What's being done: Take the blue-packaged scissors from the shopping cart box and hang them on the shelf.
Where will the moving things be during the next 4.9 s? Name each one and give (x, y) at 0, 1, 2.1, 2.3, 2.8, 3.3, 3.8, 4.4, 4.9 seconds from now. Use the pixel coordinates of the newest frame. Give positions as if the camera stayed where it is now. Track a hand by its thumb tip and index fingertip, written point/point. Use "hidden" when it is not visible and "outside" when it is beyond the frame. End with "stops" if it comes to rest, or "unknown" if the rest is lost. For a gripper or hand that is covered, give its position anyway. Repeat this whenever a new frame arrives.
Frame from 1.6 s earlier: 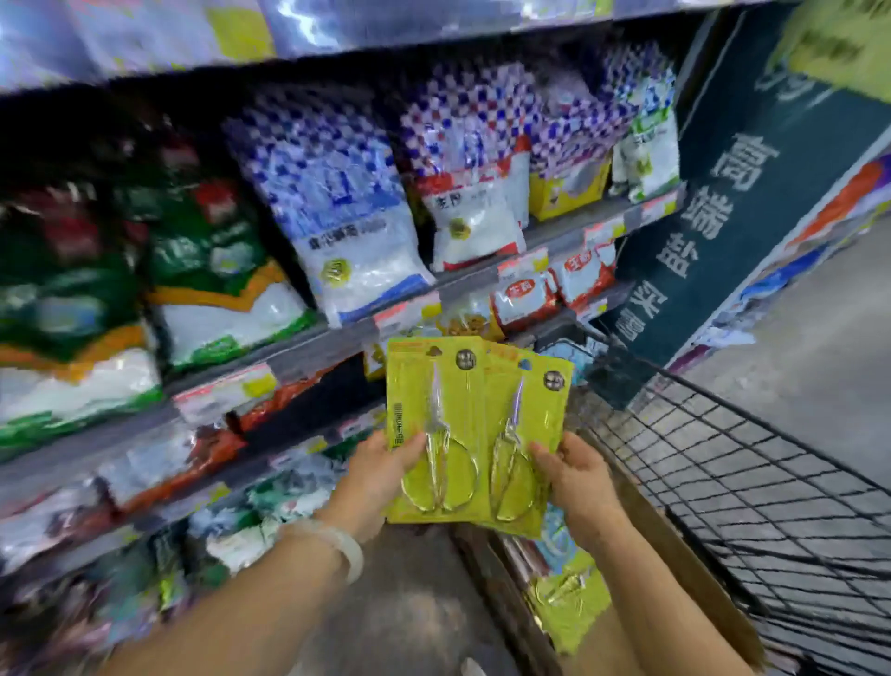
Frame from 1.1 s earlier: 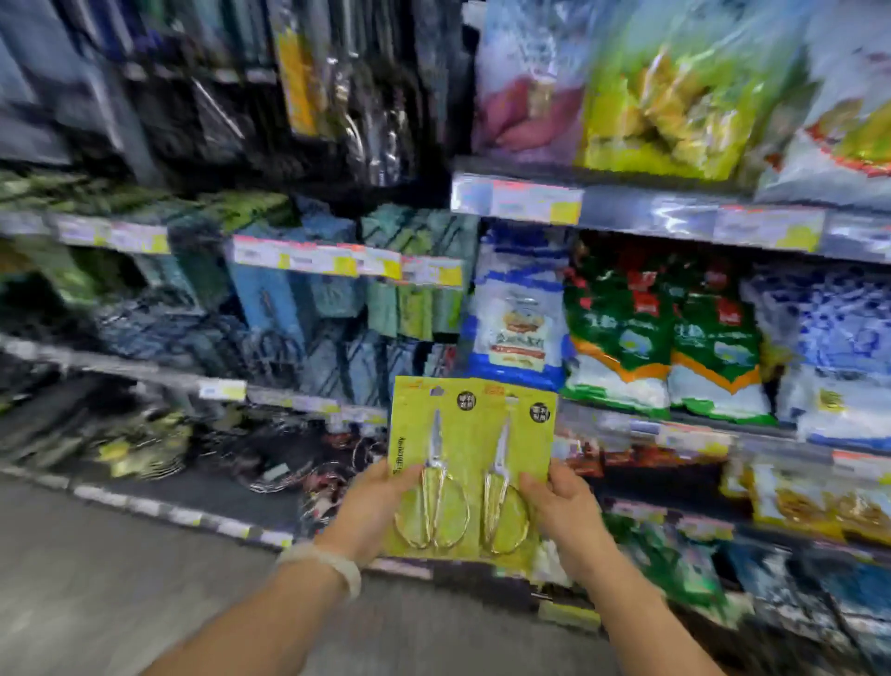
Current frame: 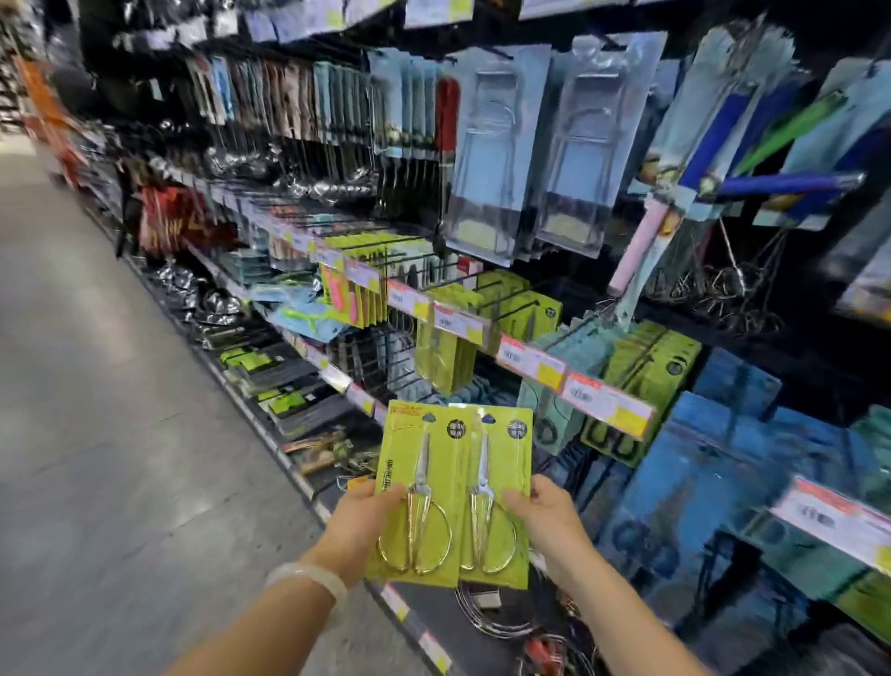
gold scissors in green package: (420, 493) (412, 405) (466, 396) (472, 394) (493, 361) stops
gold scissors in green package: (491, 496) (474, 382) hidden hidden hidden hidden hidden hidden hidden
left hand: (402, 484)/(409, 489) (392, 378)/(393, 391) (445, 372)/(445, 375) (449, 369)/(445, 370) (479, 466)/(489, 438) outside unknown
right hand: (502, 496)/(501, 495) (480, 377)/(503, 384) (471, 376)/(477, 366) (476, 375)/(481, 373) (500, 489)/(529, 476) outside unknown

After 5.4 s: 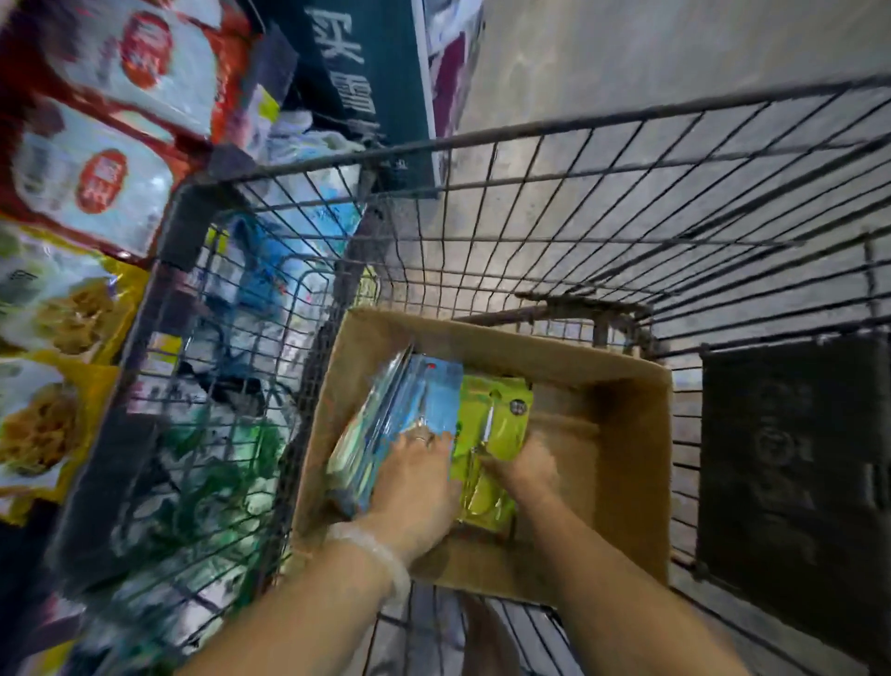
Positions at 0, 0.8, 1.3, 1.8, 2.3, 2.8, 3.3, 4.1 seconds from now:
gold scissors in green package: (490, 449) (405, 413) (397, 416) (337, 444) outside hidden hidden hidden
gold scissors in green package: hidden (488, 449) (490, 447) (483, 400) outside hidden hidden hidden
left hand: (459, 466)/(452, 424) (414, 423)/(390, 417) (401, 421)/(342, 406) (351, 457)/(310, 437) outside unknown
right hand: (474, 454)/(503, 438) (503, 437)/(518, 438) (507, 468)/(522, 466) (513, 420)/(501, 413) outside unknown

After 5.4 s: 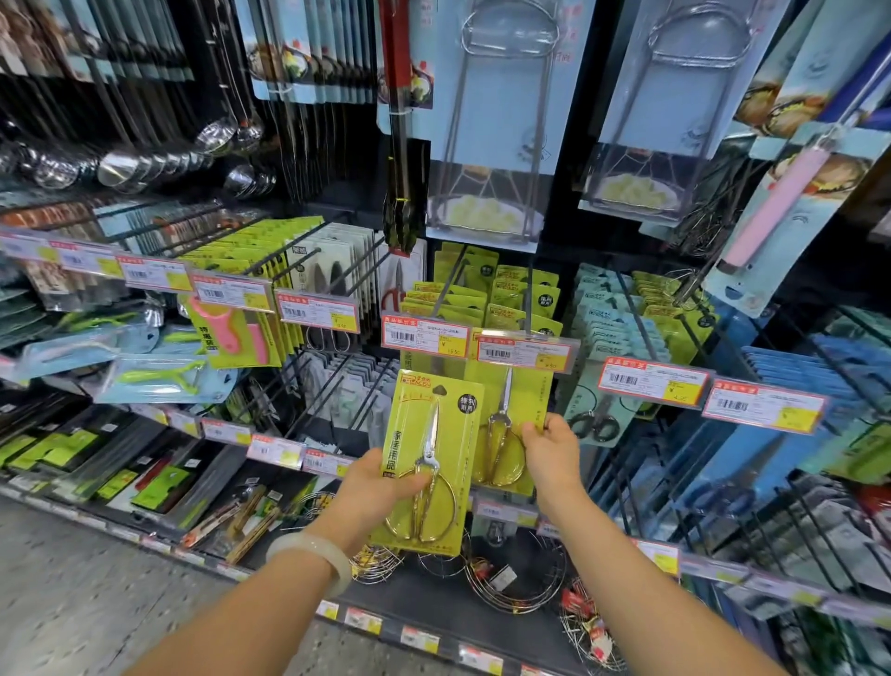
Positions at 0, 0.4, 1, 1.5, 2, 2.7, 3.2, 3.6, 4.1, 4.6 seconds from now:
gold scissors in green package: (427, 461) (431, 460) (431, 460) (488, 442) (502, 433) (509, 402) (521, 352) hidden hidden hidden
left hand: (432, 470)/(416, 455) (433, 471)/(422, 454) (434, 472)/(424, 456) (467, 444)/(466, 443) (480, 442)/(480, 443) (488, 409)/(463, 401) (620, 530)/(617, 465) outside outside outside
right hand: (527, 426)/(531, 434) (531, 431)/(531, 437) (529, 411)/(529, 405) (509, 449)/(513, 446) (523, 441)/(522, 439) (527, 414)/(534, 404) (648, 548)/(661, 513) outside outside unknown

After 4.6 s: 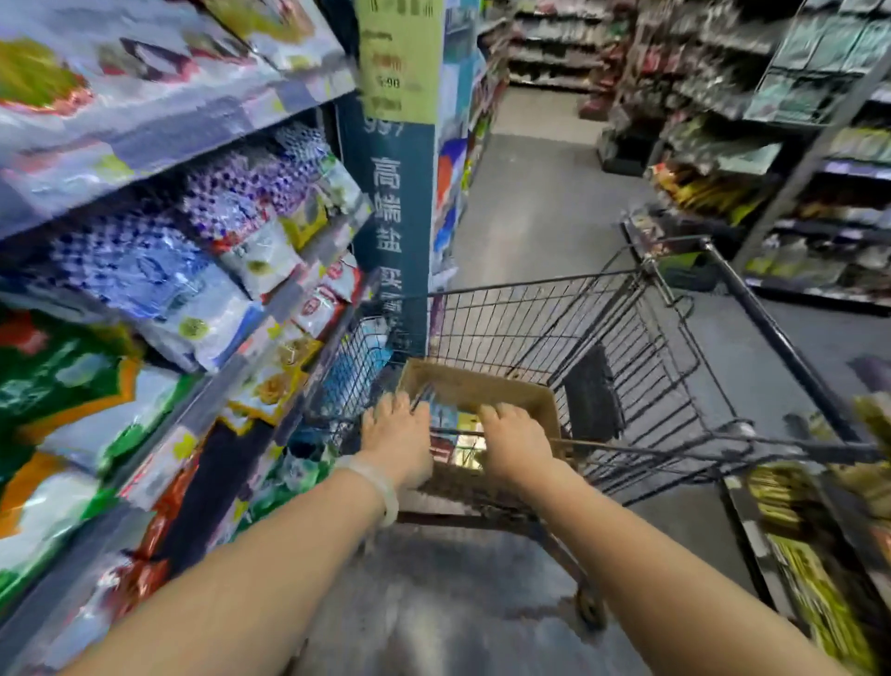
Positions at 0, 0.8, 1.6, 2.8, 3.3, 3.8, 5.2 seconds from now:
gold scissors in green package: (471, 440) (471, 440) (487, 403) (434, 391) (373, 356) outside hidden
gold scissors in green package: hidden hidden hidden (498, 439) (423, 338) (151, 595) hidden
left hand: (422, 448)/(419, 395) (459, 415)/(449, 401) (476, 402)/(458, 398) (435, 395)/(424, 391) (378, 361)/(365, 361) outside unknown
right hand: (480, 448)/(482, 414) (487, 439)/(487, 436) (498, 398)/(502, 392) (492, 440)/(501, 436) (426, 354)/(426, 338) (175, 616)/(153, 588) unknown

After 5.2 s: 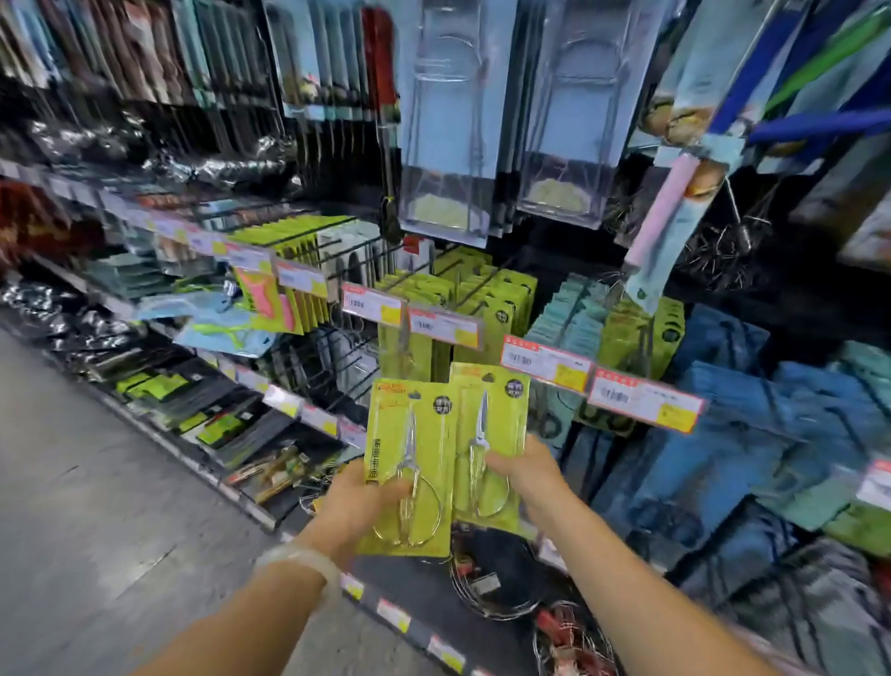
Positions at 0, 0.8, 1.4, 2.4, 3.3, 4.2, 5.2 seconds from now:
gold scissors in green package: (408, 467) (384, 427) (442, 389) (467, 343) hidden hidden hidden
gold scissors in green package: (484, 446) (460, 369) hidden hidden hidden hidden hidden
left hand: (419, 481)/(405, 471) (385, 434)/(385, 424) (417, 378)/(415, 384) (500, 483)/(512, 438) outside unknown
right hand: (485, 454)/(488, 441) (463, 392)/(486, 388) (457, 391)/(469, 400) (519, 492)/(546, 469) unknown

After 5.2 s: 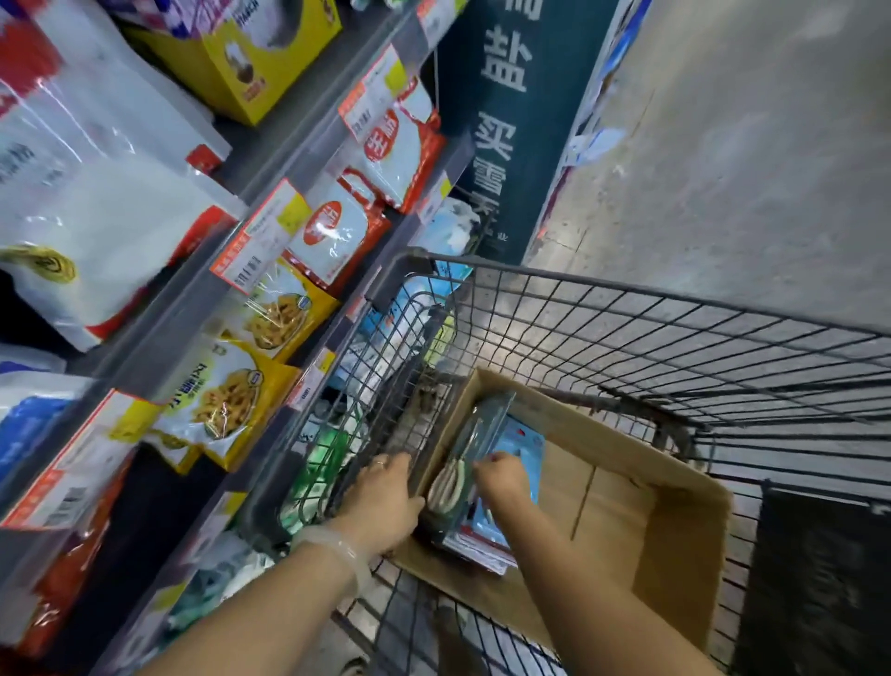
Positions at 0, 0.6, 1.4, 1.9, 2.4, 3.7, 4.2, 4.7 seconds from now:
white scissors in blue package: (468, 457) (413, 444) (391, 456) (307, 570) hidden hidden hidden hidden
white scissors in blue package: hidden (476, 474) (470, 450) (403, 533) hidden hidden hidden hidden
left hand: (422, 491)/(406, 453) (417, 454)/(407, 450) (390, 468)/(378, 461) (309, 570)/(300, 563) unknown
right hand: (474, 467)/(471, 474) (494, 459)/(500, 462) (479, 463)/(492, 473) (418, 525)/(402, 520) unknown

